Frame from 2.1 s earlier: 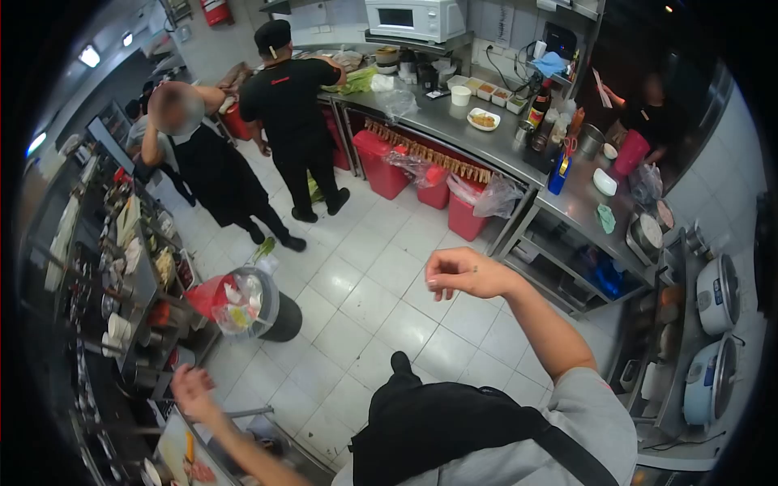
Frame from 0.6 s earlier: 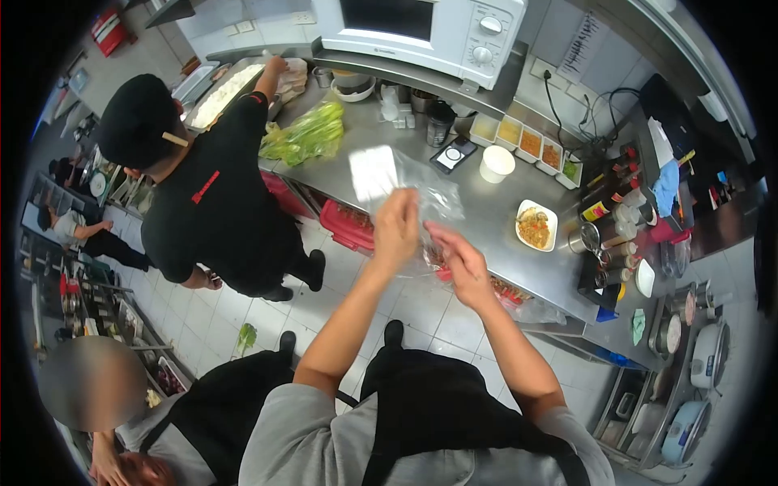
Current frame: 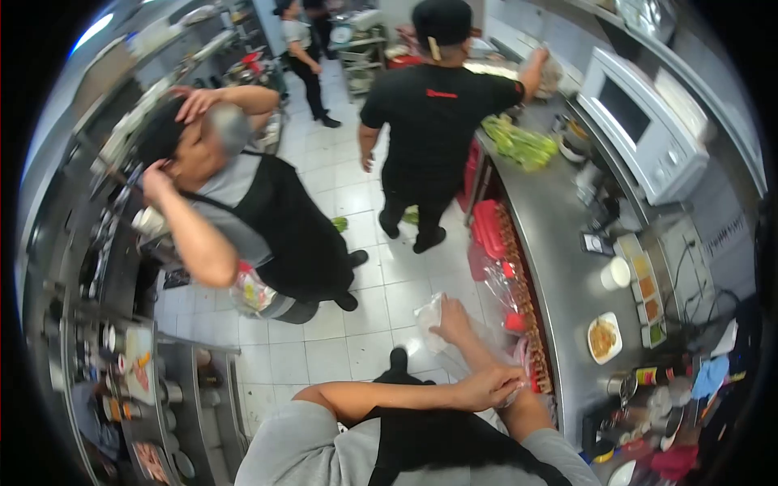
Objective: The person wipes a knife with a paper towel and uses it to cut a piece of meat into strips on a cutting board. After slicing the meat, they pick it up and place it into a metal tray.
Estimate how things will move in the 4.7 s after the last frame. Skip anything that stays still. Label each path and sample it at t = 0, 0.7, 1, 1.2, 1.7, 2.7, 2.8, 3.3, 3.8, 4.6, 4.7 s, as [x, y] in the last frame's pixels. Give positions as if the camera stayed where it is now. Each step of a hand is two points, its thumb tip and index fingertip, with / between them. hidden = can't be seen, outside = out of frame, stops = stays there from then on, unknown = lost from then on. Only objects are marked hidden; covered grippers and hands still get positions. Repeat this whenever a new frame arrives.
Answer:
clear plastic bag: [472, 352] [301, 434] [270, 458] [242, 458] [186, 425] [119, 422] [111, 419] [113, 397] [110, 388] [92, 353] [100, 341]
stack of white paper towels: [429, 320] [271, 436] [268, 476] [241, 466] [193, 434] [70, 326] [61, 314] [66, 296] [63, 313] stops
left hand: [519, 382]/[519, 383] [269, 440]/[261, 423] [251, 460]/[254, 456] [220, 457]/[227, 454] [177, 429]/[183, 423] [116, 442]/[119, 444] [116, 427]/[118, 428] [126, 405]/[129, 406] [123, 394]/[126, 394] [97, 366]/[93, 359] [124, 358]/[111, 345]
right hand: [432, 326]/[445, 291] [293, 422]/[287, 404] [257, 476]/[253, 458] [233, 461]/[235, 446] [183, 426]/[188, 417] [65, 324]/[61, 315] [54, 314]/[50, 307] [60, 297]/[57, 295] [59, 318]/[59, 319] [119, 359]/[117, 353] [116, 342]/[114, 339]

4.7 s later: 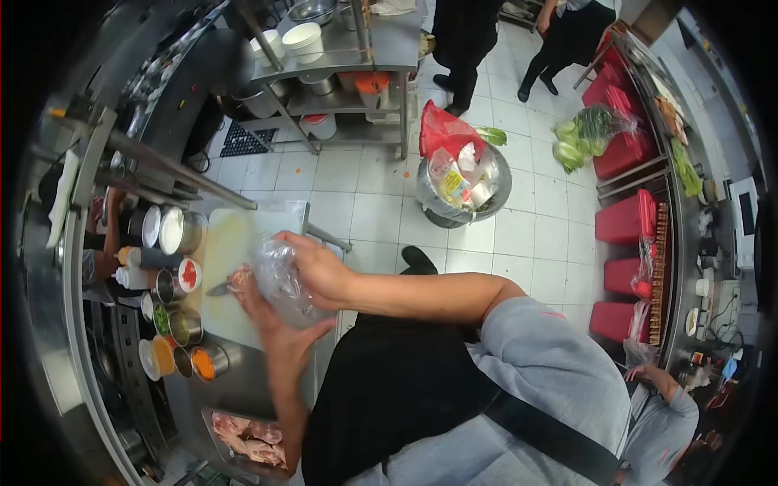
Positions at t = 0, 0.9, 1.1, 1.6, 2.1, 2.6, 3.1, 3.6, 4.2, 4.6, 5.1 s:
clear plastic bag: [281, 281] [463, 176] [465, 162] hidden hidden hidden hidden hidden hidden hidden hidden
single white paper towel: hidden hidden hidden hidden hidden hidden [238, 347] [263, 360] [282, 313] [276, 274] [284, 255]
knife with orange handle: [222, 289] [222, 289] [222, 289] [222, 289] [222, 289] [222, 289] [222, 289] [250, 282] [252, 265] stops
left hand: [318, 305]/[270, 274] [374, 270]/[366, 264] [344, 253]/[339, 249] [223, 298]/[218, 286] [252, 376]/[250, 366] [239, 371]/[236, 359] [250, 362]/[250, 347] [257, 374]/[255, 362] [271, 325]/[263, 315] [262, 279]/[262, 267] [276, 260]/[281, 259]
right hand: [277, 261]/[259, 252] [467, 194]/[469, 182] [413, 169]/[411, 167] [43, 196]/[45, 186] [54, 179]/[59, 171] unknown

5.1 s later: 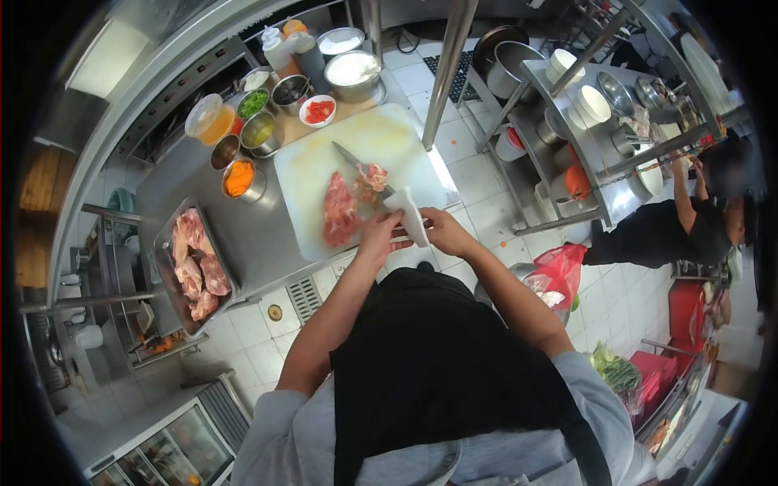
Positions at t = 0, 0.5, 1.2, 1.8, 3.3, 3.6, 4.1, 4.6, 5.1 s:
single white paper towel: [408, 214] [412, 219] [402, 224] [401, 232] [405, 222] [406, 218] [385, 223] [377, 218] [381, 238]
knife with orange handle: [383, 188] [383, 194] [381, 189] [380, 192] [389, 195] [389, 192] [364, 201] [358, 197] [358, 211]
left hand: [401, 210]/[401, 210] [406, 206]/[407, 207] [394, 229]/[394, 224] [395, 232]/[402, 237] [400, 239]/[405, 226] [413, 248]/[415, 240] [337, 200]/[334, 187] [344, 197]/[340, 190] [344, 197]/[342, 188]
right hand: [415, 230]/[406, 212] [418, 224]/[417, 205] [398, 226]/[403, 222] [389, 217]/[387, 222] [392, 217]/[397, 232] [397, 216]/[405, 221] [381, 227]/[391, 219] [372, 222]/[384, 217] [377, 247]/[388, 238]

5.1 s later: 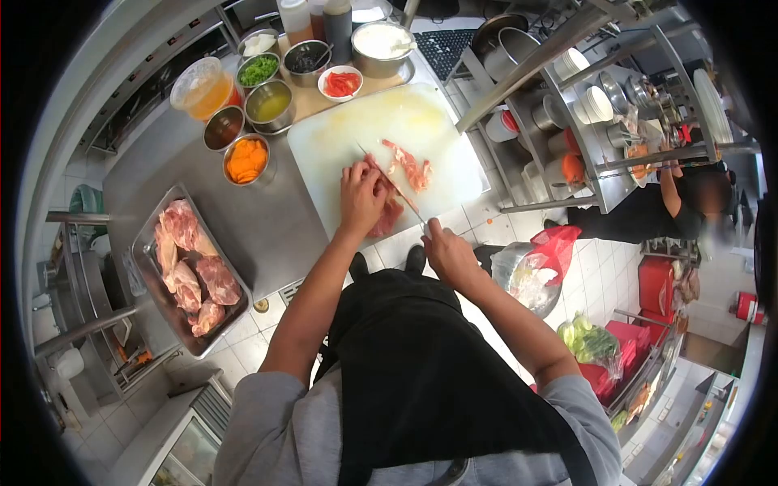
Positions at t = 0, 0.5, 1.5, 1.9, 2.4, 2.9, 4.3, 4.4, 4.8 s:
single white paper towel: [427, 228] [411, 189] [403, 195] [427, 213] [405, 197] [400, 188] [419, 209] [433, 221] [406, 192]
knife with orange handle: [404, 199] [389, 164] [378, 172] [398, 190] [377, 173] [372, 168] [390, 187] [403, 199] [379, 170]
right hand: [424, 238]/[434, 228] [406, 193]/[416, 181] [399, 203]/[411, 192] [423, 225]/[430, 212] [402, 203]/[411, 190] [396, 191]/[404, 179] [416, 215]/[424, 201] [430, 231]/[436, 216] [402, 196]/[407, 181]

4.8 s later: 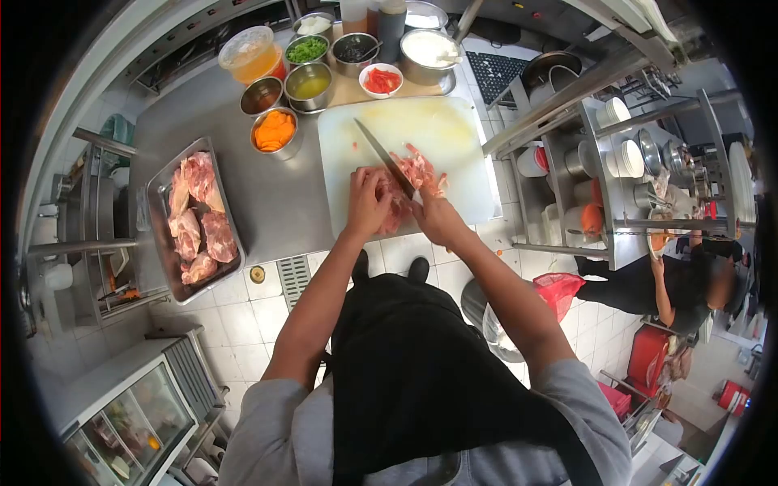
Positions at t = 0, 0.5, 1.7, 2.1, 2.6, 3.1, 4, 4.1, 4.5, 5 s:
single white paper towel: [417, 198] [437, 254] [413, 204] [419, 233] [409, 202] [434, 260] [423, 251] [434, 270] [411, 226] [442, 229]
knife with orange handle: [396, 171] [417, 221] [394, 179] [399, 202] [390, 177] [412, 226] [404, 218] [412, 235] [391, 196] [416, 204]
left hand: [389, 187]/[386, 172] [388, 188]/[386, 173] [387, 192]/[386, 179] [385, 193]/[384, 177] [382, 192]/[380, 179] [382, 192]/[382, 180] [379, 202]/[377, 193] [379, 201]/[377, 192] [378, 199]/[379, 189] [385, 221]/[381, 200]
right hand: [412, 202]/[421, 188] [434, 261]/[445, 249] [408, 206]/[418, 196] [415, 239]/[426, 230] [404, 205]/[415, 191] [426, 264]/[440, 256] [419, 258]/[430, 249] [429, 276]/[441, 266] [405, 232]/[418, 215] [441, 234]/[450, 225]

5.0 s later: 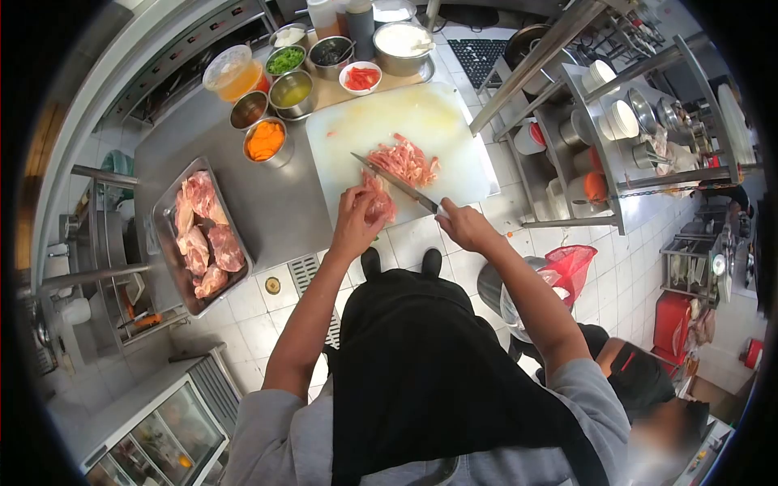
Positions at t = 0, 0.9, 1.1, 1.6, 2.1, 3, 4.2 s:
single white paper towel: [440, 211] [429, 214] [434, 200] [420, 229] [409, 210] [451, 259] [423, 232]
knife with orange handle: [411, 191] [402, 191] [409, 175] [395, 202] [383, 186] [421, 229] [393, 206]
right hand: [439, 217]/[447, 206] [426, 219]/[434, 208] [429, 203]/[439, 195] [416, 235]/[426, 223] [406, 216]/[415, 204] [447, 263]/[457, 251] [419, 237]/[427, 224]

